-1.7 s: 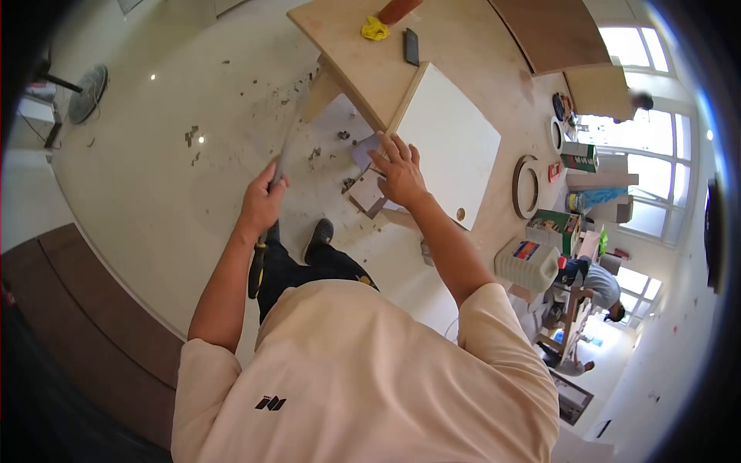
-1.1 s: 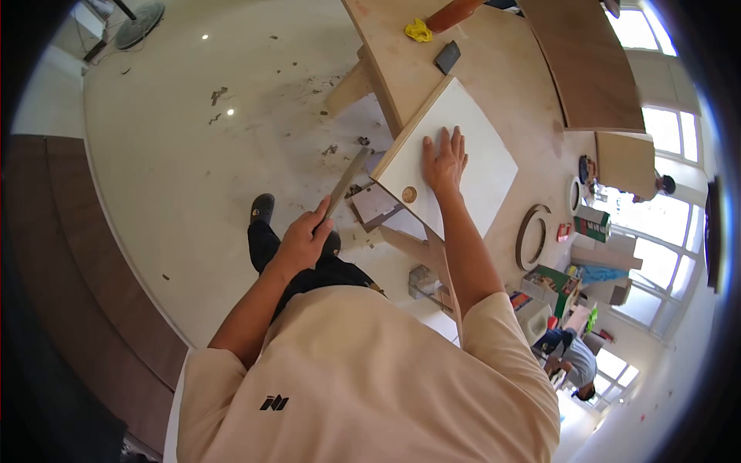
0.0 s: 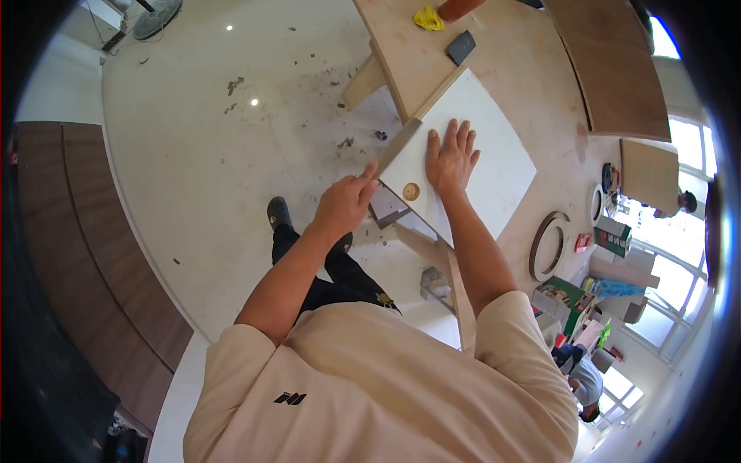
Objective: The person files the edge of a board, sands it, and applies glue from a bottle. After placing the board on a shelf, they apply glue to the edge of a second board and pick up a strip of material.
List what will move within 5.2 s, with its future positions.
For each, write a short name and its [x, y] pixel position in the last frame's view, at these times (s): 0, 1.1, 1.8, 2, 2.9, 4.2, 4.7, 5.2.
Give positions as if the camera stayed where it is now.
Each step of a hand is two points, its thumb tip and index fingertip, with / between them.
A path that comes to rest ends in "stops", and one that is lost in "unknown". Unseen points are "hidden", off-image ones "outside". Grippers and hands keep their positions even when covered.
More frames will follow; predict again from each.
metal file with black and yellow handle: [368, 182] [335, 200] [355, 181] [338, 197] [341, 210] [303, 246] [329, 231] [332, 211]
white and woodgrain board with two hinge holes: [460, 156] [457, 155] hidden hidden [458, 156] [452, 167] [446, 164] [441, 155]
left hand: [371, 191]/[373, 165] [344, 206]/[345, 183] [359, 188]/[361, 165] [346, 206]/[348, 182] [347, 215]/[347, 191] [312, 244]/[306, 221] [333, 232]/[337, 210] [336, 217]/[340, 196]

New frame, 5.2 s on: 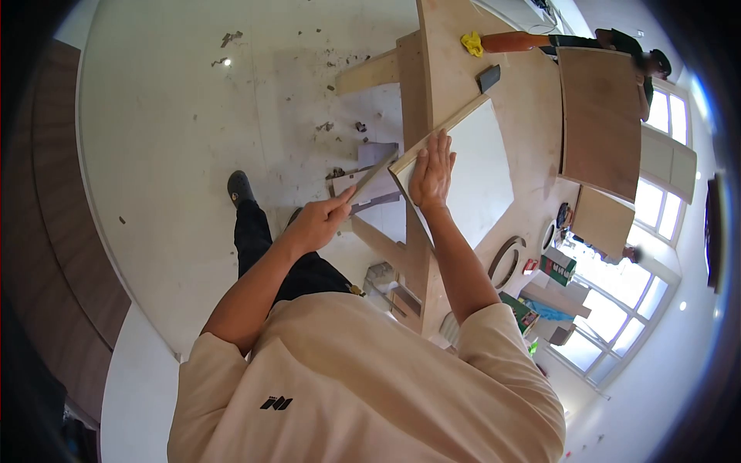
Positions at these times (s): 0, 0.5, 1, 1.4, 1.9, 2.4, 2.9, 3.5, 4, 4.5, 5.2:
metal file with black and yellow handle: [344, 201] [353, 196] [367, 182] [259, 197] [301, 201] [333, 205] [352, 187] [364, 190] [294, 207] [308, 221] [384, 185]
white and woodgrain board with two hinge holes: [460, 174] [459, 169] [456, 167] [454, 172] [452, 175] [456, 174] [457, 171] [458, 169] [468, 175] [473, 193] [477, 191]
left hand: [349, 209]/[353, 187] [355, 203]/[362, 183] [372, 188]/[378, 168] [265, 198]/[268, 183] [303, 209]/[309, 191] [334, 215]/[342, 192] [352, 190]/[358, 172] [366, 196]/[372, 177] [299, 211]/[303, 195] [315, 227]/[313, 205] [386, 193]/[395, 169]
right hand: [424, 151]/[433, 133] [425, 152]/[435, 134] [427, 152]/[437, 135] [390, 182]/[394, 159] [390, 170]/[392, 161] [441, 143]/[464, 135] unknown

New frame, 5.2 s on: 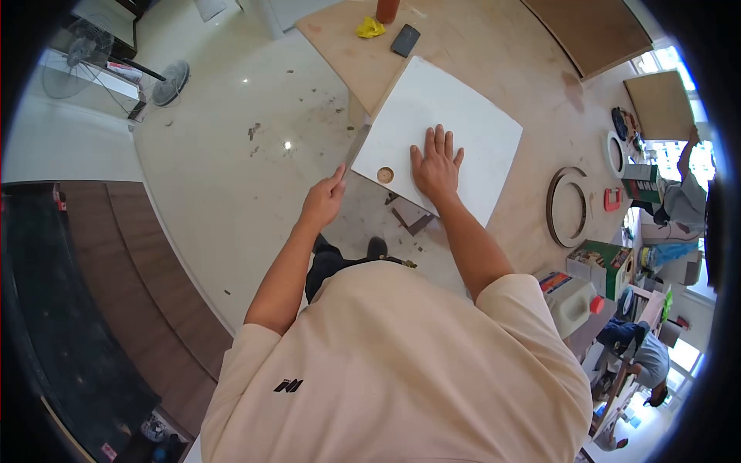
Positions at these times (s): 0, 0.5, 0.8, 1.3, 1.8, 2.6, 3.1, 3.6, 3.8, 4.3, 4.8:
metal file with black and yellow handle: [339, 179] [298, 191] [225, 225] [224, 191] [224, 208] [229, 204] [255, 178] [265, 183] [258, 177] [226, 127] [225, 134]
white and woodgrain board with two hinge holes: [440, 139] [442, 140] [440, 139] [442, 142] [444, 142] [558, 184] [563, 201] [566, 209] [558, 208] [471, 159] [448, 146]
left hand: [343, 185]/[343, 163] [302, 194]/[299, 176] [230, 227]/[230, 216] [230, 193]/[233, 183] [227, 211]/[231, 204] [233, 209]/[239, 203] [255, 181]/[259, 174] [263, 190]/[265, 180] [258, 182]/[261, 174] [228, 134]/[232, 129] [228, 137]/[232, 135]
right hand: [416, 149]/[433, 131] [411, 149]/[434, 132] [349, 168]/[372, 146] [348, 172]/[360, 154] [354, 155]/[377, 136] [590, 228]/[601, 214] [554, 255]/[561, 261] [542, 246]/[554, 248] [546, 254]/[558, 256] [453, 199]/[458, 192] [424, 176]/[429, 173]

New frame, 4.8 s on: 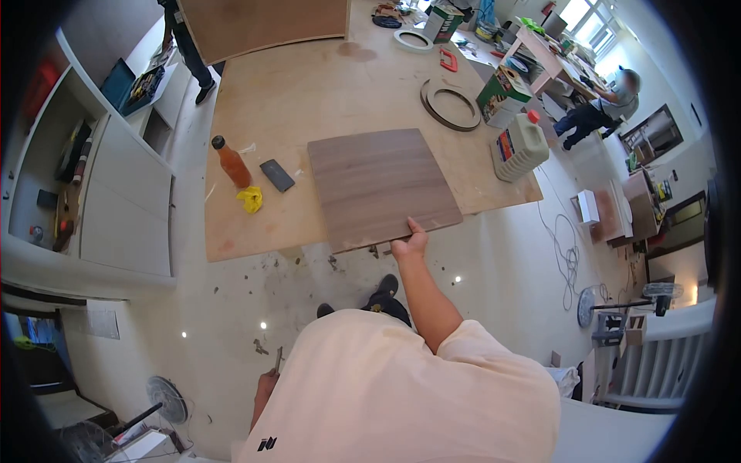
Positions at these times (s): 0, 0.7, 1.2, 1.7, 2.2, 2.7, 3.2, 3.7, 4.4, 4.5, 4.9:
metal file with black and yellow handle: [277, 370] [285, 368] [322, 383] [299, 310] [234, 260] [222, 205] [220, 198] [224, 217] stops
white and woodgrain board with two hinge holes: [381, 186] [372, 184] [370, 182] [373, 187] [373, 184] [376, 184] [376, 184] [382, 182] [386, 162] [378, 146] [377, 99]
dark sanding block: [277, 175] [277, 175] [277, 175] [277, 175] [277, 175] [286, 171] [393, 200] [476, 219] [523, 272] [521, 267] [508, 265]
left hand: [277, 370]/[275, 365] [287, 370]/[287, 368] [325, 379]/[323, 382] [310, 301]/[291, 297] [236, 253]/[224, 248] [223, 190]/[215, 187] [215, 200]/[206, 188] [401, 238]/[413, 214] [438, 184]/[437, 172] [436, 154]/[430, 143] [414, 90]/[406, 74]
right hand: [410, 217]/[405, 212] [393, 217]/[393, 211] [353, 197]/[360, 174] [400, 191]/[406, 170] [372, 200]/[375, 183] [293, 182]/[296, 173] [412, 203]/[400, 197] [480, 227]/[480, 227] [527, 277]/[524, 272] [526, 273]/[522, 265] [513, 267]/[511, 256]

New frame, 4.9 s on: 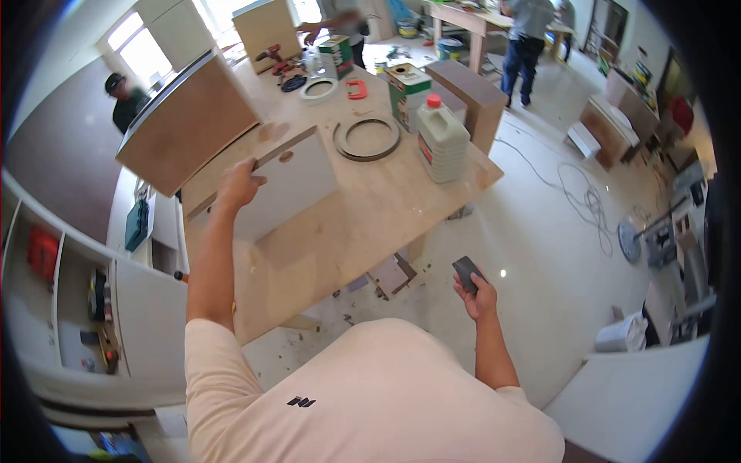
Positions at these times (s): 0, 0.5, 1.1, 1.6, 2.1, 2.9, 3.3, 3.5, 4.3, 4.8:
white and woodgrain board with two hinge holes: [272, 185] [309, 208] [332, 260] [339, 272] [338, 271] [336, 265] [332, 262] stops
dark sanding block: [469, 275] [457, 258] [403, 295] [389, 309] [388, 306] [369, 324] [355, 315] [379, 285] [391, 270] [388, 273]
left hand: [264, 178]/[254, 168] [274, 155]/[264, 150] [355, 197]/[342, 199] [366, 218]/[362, 211] [372, 224]/[372, 223] [289, 245]/[279, 231] [327, 270]/[325, 246] [332, 272]/[329, 248] [333, 277]/[331, 250] unknown
right hand: [473, 276]/[472, 263] [457, 259]/[462, 247] [407, 290]/[409, 283] [394, 304]/[397, 300] [394, 300]/[394, 297] [367, 321]/[379, 318] [339, 318]/[367, 313] [360, 284]/[390, 281] [376, 271]/[401, 267] [372, 277]/[398, 272]

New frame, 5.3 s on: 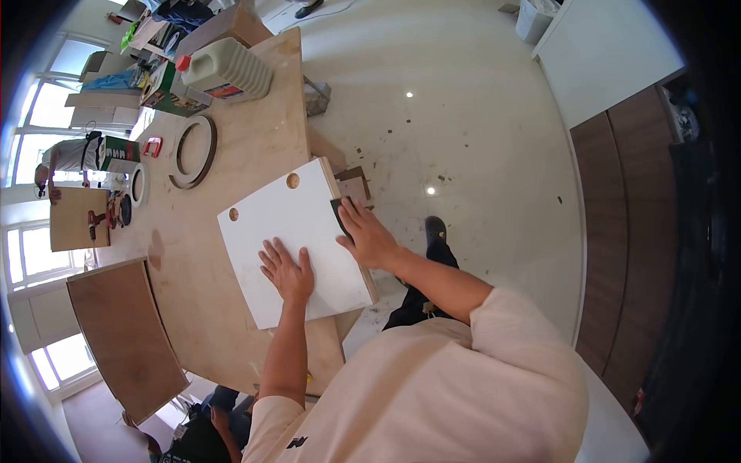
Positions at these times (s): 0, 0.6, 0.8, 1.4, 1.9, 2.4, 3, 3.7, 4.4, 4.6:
dark sanding block: [344, 218] [386, 303] [391, 266] [374, 295] [393, 301] [386, 303] [365, 272] [363, 265] [378, 302] [367, 270]
right hand: [336, 233]/[342, 201] [397, 324]/[385, 298] [396, 292]/[392, 260] [373, 319]/[371, 292] [398, 322]/[394, 296] [385, 325]/[385, 297] [363, 300]/[363, 273] [360, 292]/[360, 263] [370, 314]/[376, 284] [366, 297]/[370, 267]

